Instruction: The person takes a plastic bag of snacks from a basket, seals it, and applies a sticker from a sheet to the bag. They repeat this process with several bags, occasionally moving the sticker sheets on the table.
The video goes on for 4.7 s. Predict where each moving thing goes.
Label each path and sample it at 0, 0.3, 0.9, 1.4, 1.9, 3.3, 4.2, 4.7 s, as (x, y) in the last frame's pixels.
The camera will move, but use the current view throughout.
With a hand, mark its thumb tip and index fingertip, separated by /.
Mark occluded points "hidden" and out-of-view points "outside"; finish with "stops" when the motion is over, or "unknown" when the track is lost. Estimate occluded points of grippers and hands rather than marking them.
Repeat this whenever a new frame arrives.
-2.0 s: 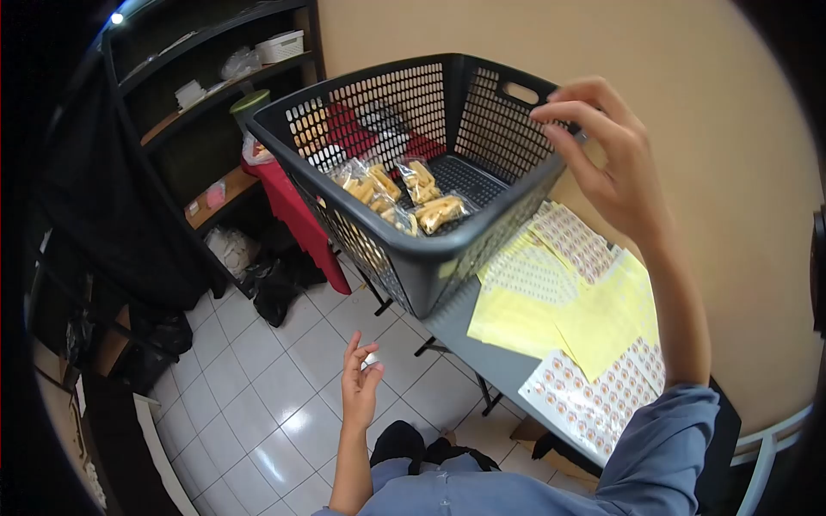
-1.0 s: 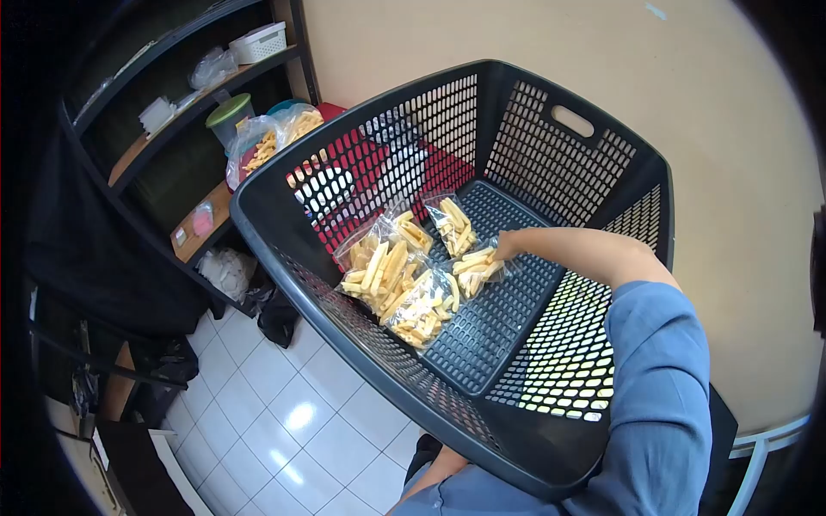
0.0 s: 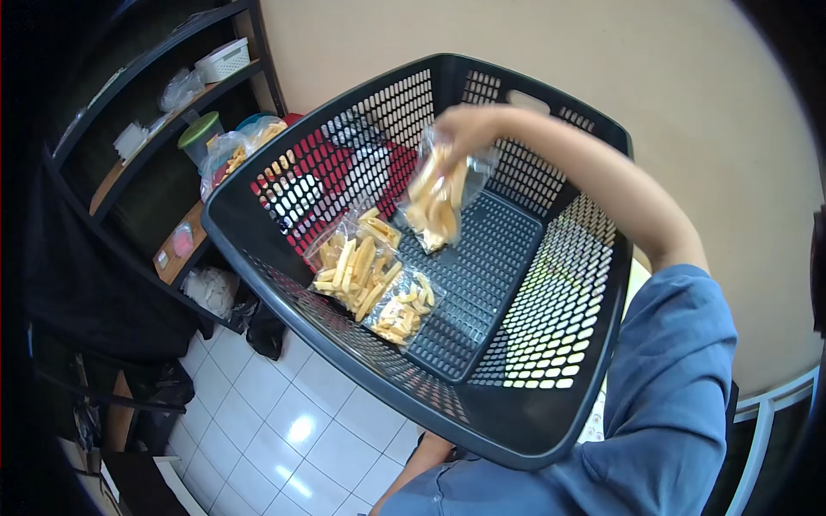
clear bag of snack sticks: (441, 187) (623, 128) (643, 401) (653, 394) (644, 400) (635, 407) (644, 390) (644, 392)
left hand: (435, 364)/(412, 340) (457, 391)/(440, 376) (635, 397)/(632, 369) (656, 376)/(657, 372) (650, 379)/(650, 379) (646, 386)/(644, 361) (649, 371)/(644, 346) (650, 374)/(645, 348)
right hand: (444, 178)/(442, 149) (670, 91)/(668, 49) (652, 407)/(655, 365) (669, 379)/(665, 369) (662, 380)/(660, 376) (650, 387)/(651, 384) (665, 372)/(663, 369) (670, 373)/(664, 370)

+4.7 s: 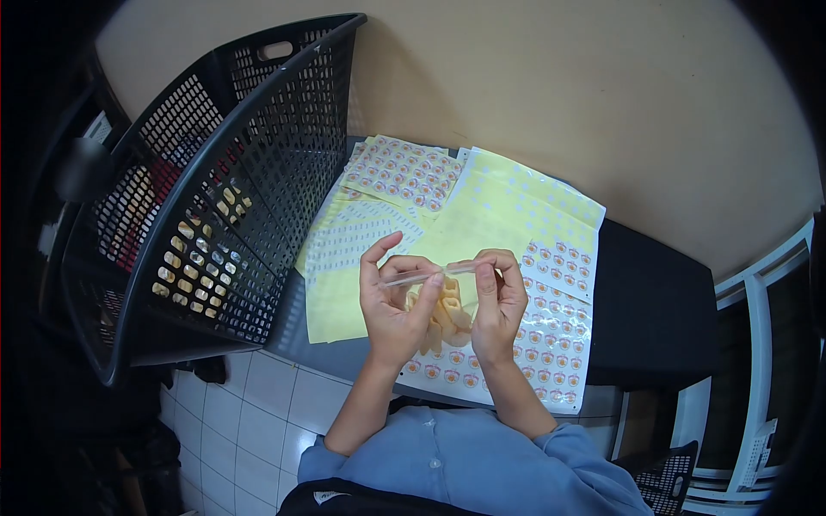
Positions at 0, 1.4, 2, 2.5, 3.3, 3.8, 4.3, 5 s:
clear bag of snack sticks: (445, 310) (415, 315) (460, 295) (357, 368) (310, 346) (313, 344) (312, 342) (345, 306)
small white label: hidden hidden hidden hidden hidden hidden (314, 278) (329, 303)
left hand: (439, 278)/(405, 238) (409, 306)/(406, 298) (448, 275)/(449, 271) (325, 344)/(337, 331) (289, 329)/(301, 325) (286, 330)/(304, 321) (285, 330)/(304, 320) (351, 307)/(336, 287)
right hand: (480, 266)/(474, 265) (430, 305)/(433, 304) (476, 269)/(482, 274) (356, 303)/(354, 295) (314, 286)/(314, 273) (315, 282)/(313, 272) (318, 281)/(314, 275) (344, 303)/(346, 299)

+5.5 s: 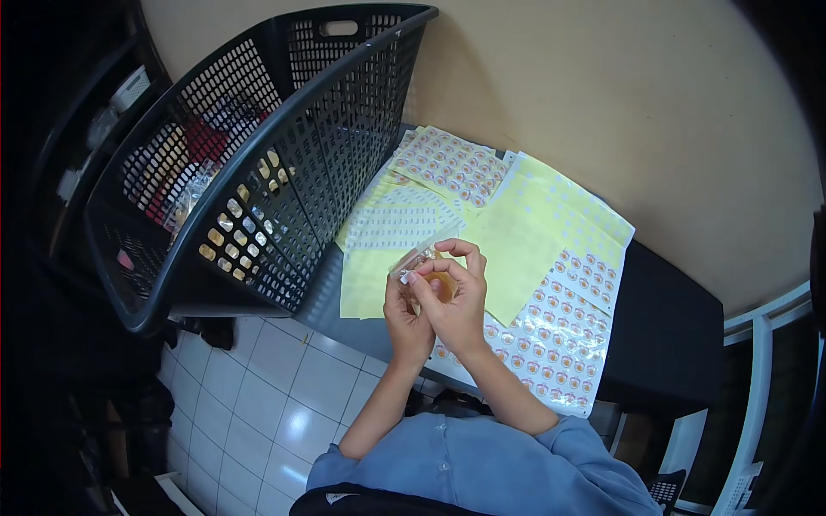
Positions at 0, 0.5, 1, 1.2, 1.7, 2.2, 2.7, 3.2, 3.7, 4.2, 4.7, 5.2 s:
clear bag of snack sticks: (431, 277) (435, 267) (444, 247) (423, 223) (444, 193) (441, 191) (448, 190) (476, 206) (478, 269) (465, 293) (472, 295) (468, 258)
small white label: (404, 276) (410, 275) (415, 249) hidden hidden hidden hidden hidden hidden hidden hidden hidden
round pink logo sticker: hidden hidden hidden (479, 200) (479, 200) (478, 198) (485, 192) (530, 186) (497, 254) (484, 280) (480, 278) (471, 266)
left hand: (435, 280)/(416, 255) (433, 279)/(411, 252) (446, 259)/(429, 233) (398, 203)/(426, 200) (431, 178)/(454, 183) (430, 174)/(452, 181) (434, 176)/(454, 181) (461, 175)/(475, 182) (475, 226)/(481, 226) (464, 258)/(462, 237) (476, 276)/(464, 239) (468, 268)/(437, 233)
right hand: (412, 280)/(421, 277) (416, 271)/(442, 259) (435, 256)/(467, 230) (496, 209)/(502, 199) (489, 193)/(483, 189) (483, 198)/(481, 196) (490, 198)/(490, 197) (540, 190)/(543, 187) (504, 245)/(489, 238) (488, 265)/(467, 243) (488, 277)/(467, 230) (479, 271)/(527, 226)

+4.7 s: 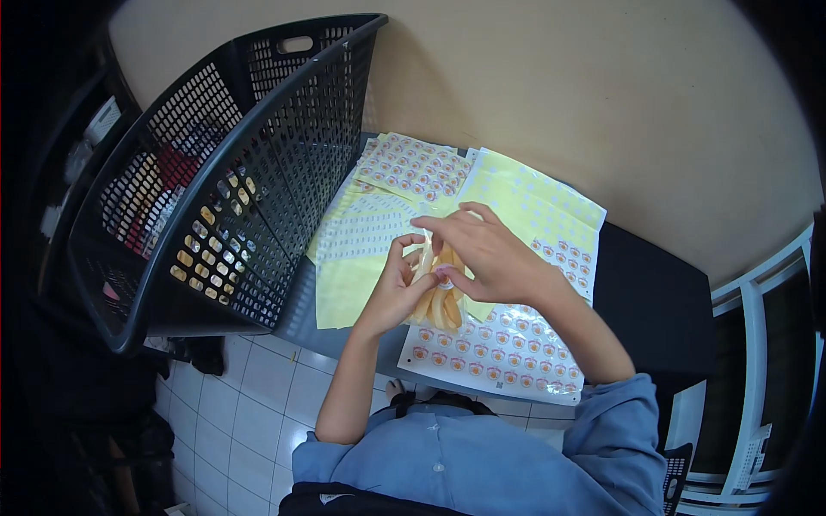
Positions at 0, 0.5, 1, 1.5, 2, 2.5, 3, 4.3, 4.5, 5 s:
clear bag of snack sticks: (438, 292) (430, 255) (432, 266) (364, 284) (360, 287) (368, 292) stops
plain yellow backing sheet: (479, 306) (479, 306) (479, 306) (479, 306) (473, 261) (675, 249) (680, 411) (638, 395) (582, 371) (554, 348)
large white sheets of round stickers: (497, 341) (497, 341) (497, 341) (497, 341) (497, 341) (497, 341) (509, 337) (575, 281) (573, 271) (525, 295)
round pink logo sticker: (443, 273) (434, 263) (438, 275) (357, 281) (363, 287) (356, 285) stops
left hand: (441, 273)/(426, 238) (431, 265)/(397, 234) (432, 281)/(402, 242) (361, 282)/(336, 261) (366, 296)/(336, 262) (509, 394)/(533, 359) (571, 401)/(591, 381) (603, 277)/(612, 258) (605, 262)/(612, 244) (615, 300)/(628, 284)
right hand: (451, 272)/(423, 228) (441, 267)/(486, 218) (442, 268)/(487, 226) (502, 255)/(529, 224) (519, 235)/(529, 209) (665, 313)/(668, 306) (647, 439)/(655, 438) (649, 442)/(646, 436) (615, 392)/(606, 388) (568, 327)/(580, 324)

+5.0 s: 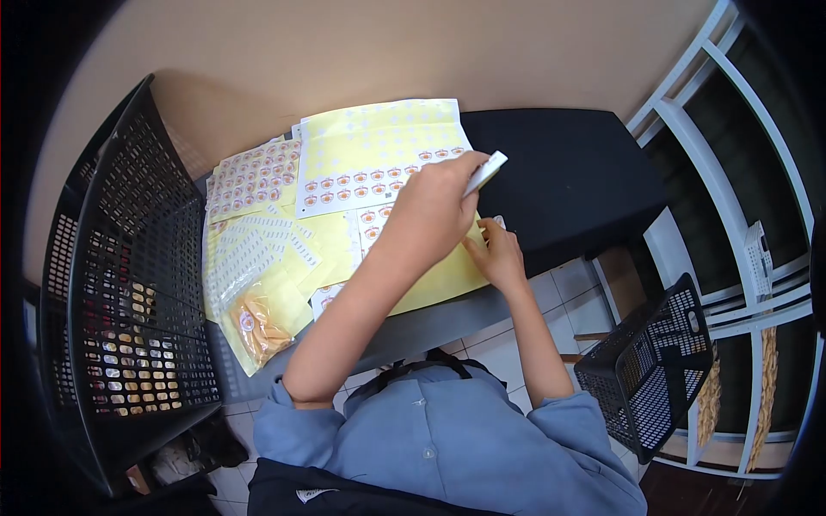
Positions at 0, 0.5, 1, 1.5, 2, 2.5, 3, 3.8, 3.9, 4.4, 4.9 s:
clear bag of snack sticks: (258, 325) (258, 325) (248, 322) (235, 312) (259, 292) (498, 97) (473, 94) (464, 90) stops
large white sheets of round stickers: (400, 232) (416, 269) (411, 278) stops
small white label: hidden hidden hidden (228, 319) (251, 292) (496, 73) (462, 81) (454, 73) (454, 73) hidden hidden
round pink logo sticker: (246, 321) (246, 321) (244, 321) (255, 324) (279, 302) (503, 108) (473, 104) hidden hidden hidden hidden
left hand: (474, 187)/(482, 161) (454, 294)/(429, 226) (257, 322)/(216, 325) (255, 319)/(214, 313) (231, 298)/(234, 296) (283, 295)/(255, 278) (244, 352)/(216, 358) (254, 362)/(225, 367) (257, 360)/(228, 377) (215, 459)/(198, 485) (197, 508)/outside
right hand: (466, 238)/(481, 226) (550, 240)/(552, 243) (364, 205)/(363, 183) (252, 309)/(246, 247) (284, 294)/(280, 220) (511, 105)/(531, 92) (479, 99)/(489, 86) (508, 82)/(518, 62) (505, 59)/(518, 45) unknown

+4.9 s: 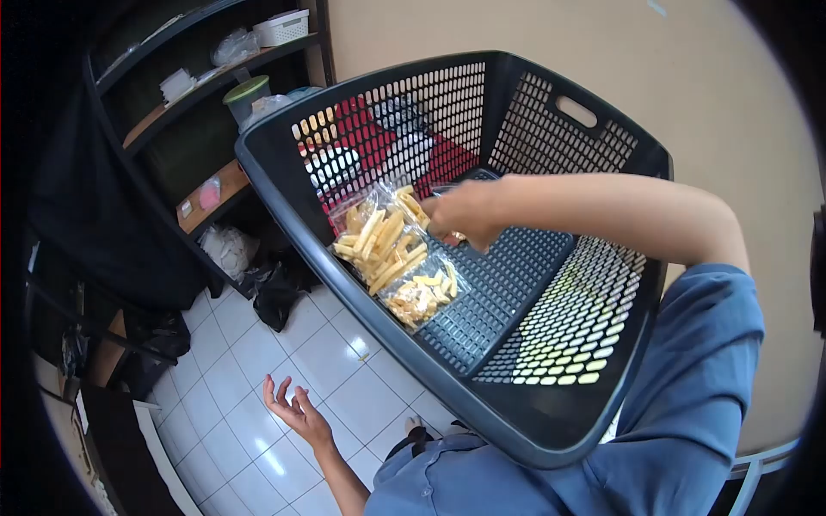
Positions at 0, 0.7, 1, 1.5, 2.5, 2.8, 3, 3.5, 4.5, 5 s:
clear bag of snack sticks: (421, 294) (427, 299) (446, 226) (536, 294) (660, 402) (660, 397) (659, 398) (651, 405) (647, 423) (661, 421)
left hand: (296, 389)/(270, 379) (311, 379)/(289, 367) (313, 374)/(295, 360) (326, 390)/(306, 384) (650, 418)/(652, 368) (657, 409)/(662, 368) (660, 409)/(662, 366) (650, 393)/(649, 389) (651, 403)/(649, 395) (665, 404)/(672, 377)
right hand: (476, 247)/(460, 238) (437, 262)/(438, 256) (439, 198)/(445, 199) unknown

